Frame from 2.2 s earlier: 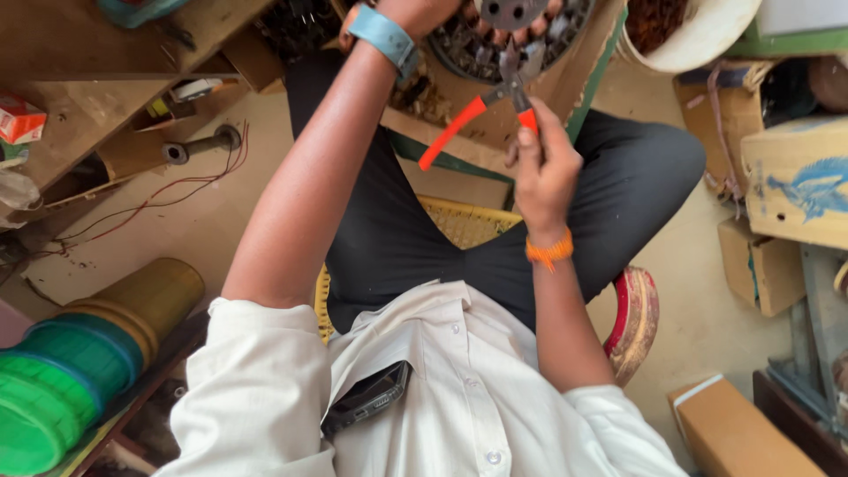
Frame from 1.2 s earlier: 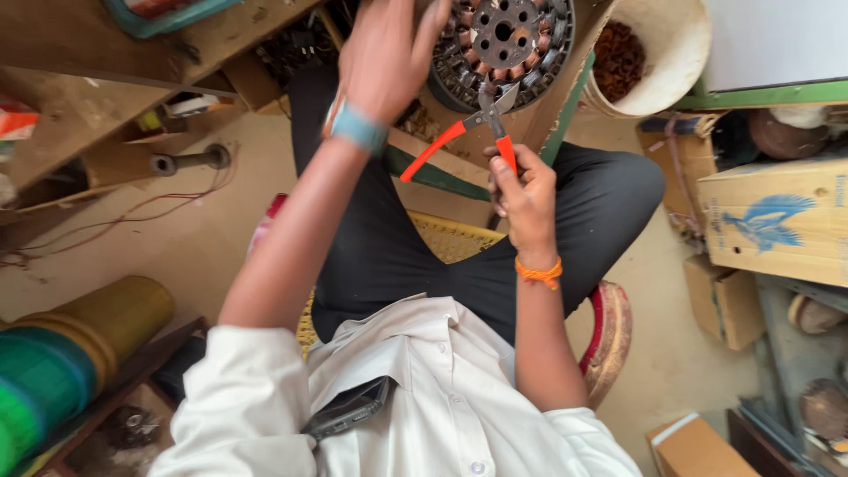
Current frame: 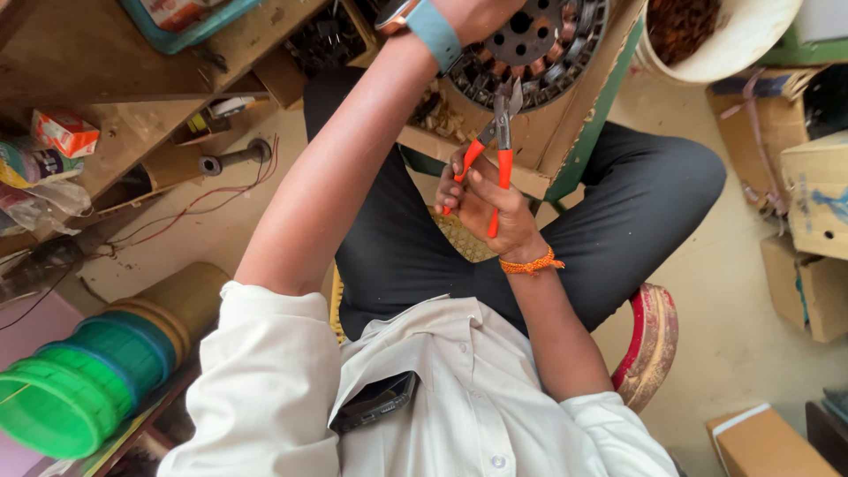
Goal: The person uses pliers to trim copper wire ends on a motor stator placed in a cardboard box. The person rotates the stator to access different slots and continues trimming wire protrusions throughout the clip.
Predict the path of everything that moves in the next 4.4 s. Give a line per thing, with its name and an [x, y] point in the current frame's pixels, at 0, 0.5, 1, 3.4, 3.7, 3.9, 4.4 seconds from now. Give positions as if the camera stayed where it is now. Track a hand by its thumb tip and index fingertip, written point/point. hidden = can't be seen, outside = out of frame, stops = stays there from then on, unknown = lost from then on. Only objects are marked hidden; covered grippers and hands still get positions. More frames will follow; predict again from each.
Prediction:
orange-handled cutting pliers: [496, 143] [501, 141] [621, 166] [520, 128] [516, 125] [515, 121] [498, 121]
right hand: [472, 168]/[459, 167] [482, 149]/[488, 144] [590, 182]/[550, 167] [549, 147]/[546, 151] [552, 163]/[544, 154] [538, 143]/[528, 138] [524, 136]/[513, 124]

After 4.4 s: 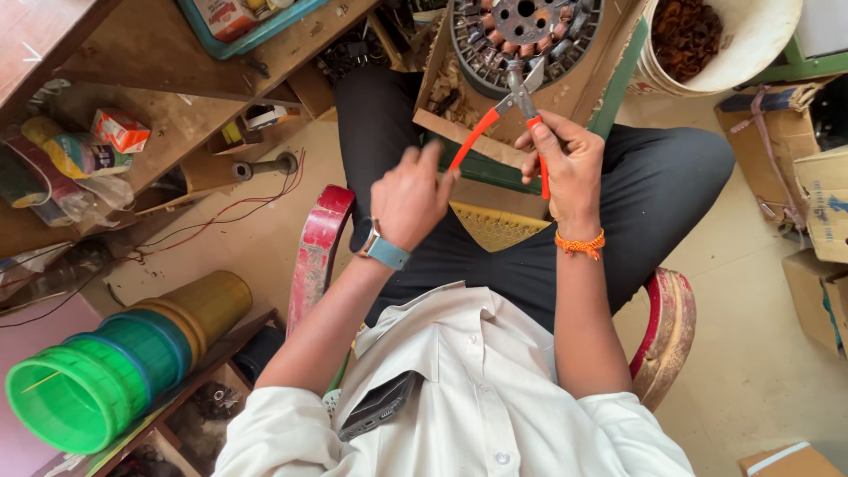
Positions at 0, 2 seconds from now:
orange-handled cutting pliers: [514, 113] [602, 119]
right hand: [539, 126]/[528, 117] [583, 130]/[547, 149]

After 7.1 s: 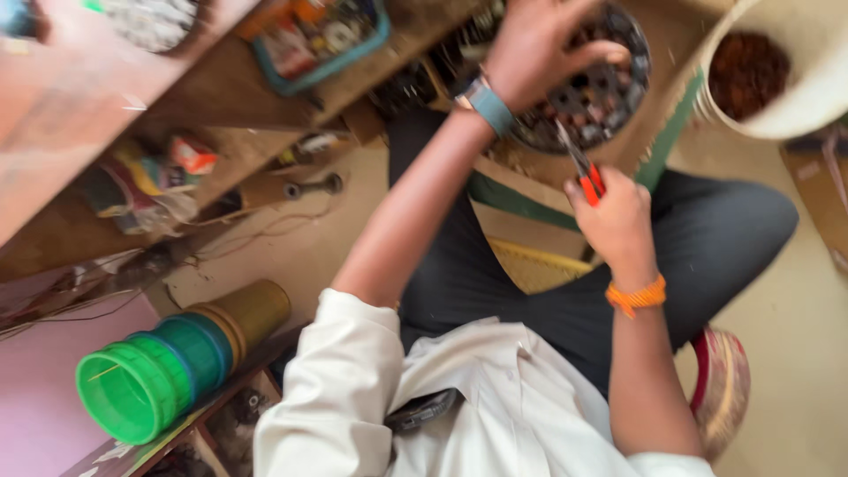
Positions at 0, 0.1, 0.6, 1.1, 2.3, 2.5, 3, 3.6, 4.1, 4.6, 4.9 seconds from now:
orange-handled cutting pliers: [584, 171] [618, 185] [831, 261] [786, 317] [692, 268] [675, 233] [648, 220] [617, 234] [606, 228] [589, 215] [572, 209]
left hand: [616, 56]/[618, 1] [622, 72]/[624, 5] [813, 323]/[600, 446] [816, 384]/[629, 347] [640, 280]/[641, 307] [616, 242]/[628, 277] [600, 241]/[601, 266] [595, 183]/[617, 108] [546, 143]/[652, 55] [538, 17]/[533, 24] [529, 40]/[538, 16]
right hand: [570, 183]/[593, 188] [585, 185]/[585, 187] [769, 244]/[757, 252] [847, 276]/[802, 261] [728, 264]/[679, 244] [702, 250]/[697, 212] [663, 235]/[663, 208] [648, 246]/[631, 229] [631, 239]/[618, 223] [620, 232]/[603, 210] [607, 226]/[588, 205]

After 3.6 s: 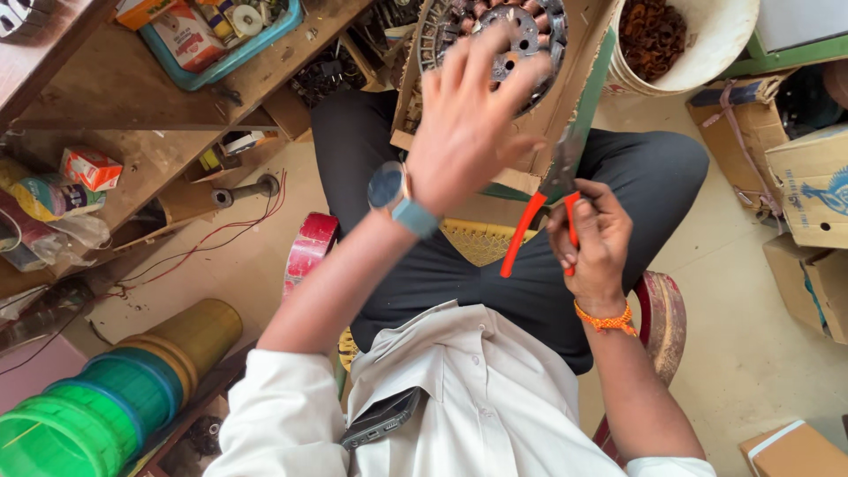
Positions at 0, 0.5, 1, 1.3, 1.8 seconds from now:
orange-handled cutting pliers: [556, 195] [546, 190] [528, 180] [512, 176] [510, 165]
motor stator with copper windings: [504, 42] [513, 57] stops
left hand: [530, 146]/[540, 65] [478, 114]/[565, 12] outside [447, 8]/outside outside
right hand: [585, 201]/[568, 188] [570, 197]/[556, 184] [559, 192]/[540, 173] [545, 188]/[525, 169] [541, 179]/[526, 158]

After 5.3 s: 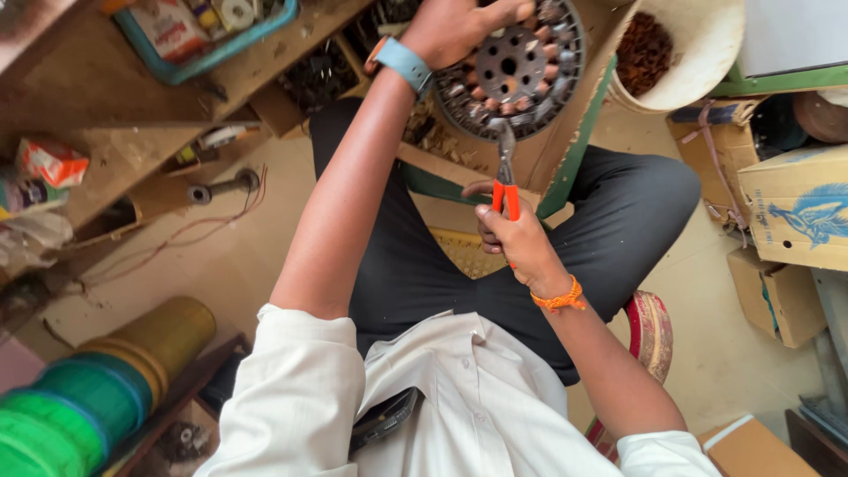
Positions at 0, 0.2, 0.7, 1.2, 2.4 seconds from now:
orange-handled cutting pliers: [505, 182] [506, 171] [597, 192] [584, 183] [520, 157]
right hand: [480, 209]/[474, 197] [511, 188]/[517, 163] [581, 205]/[551, 193] [608, 191]/[600, 168] [550, 182]/[543, 151]

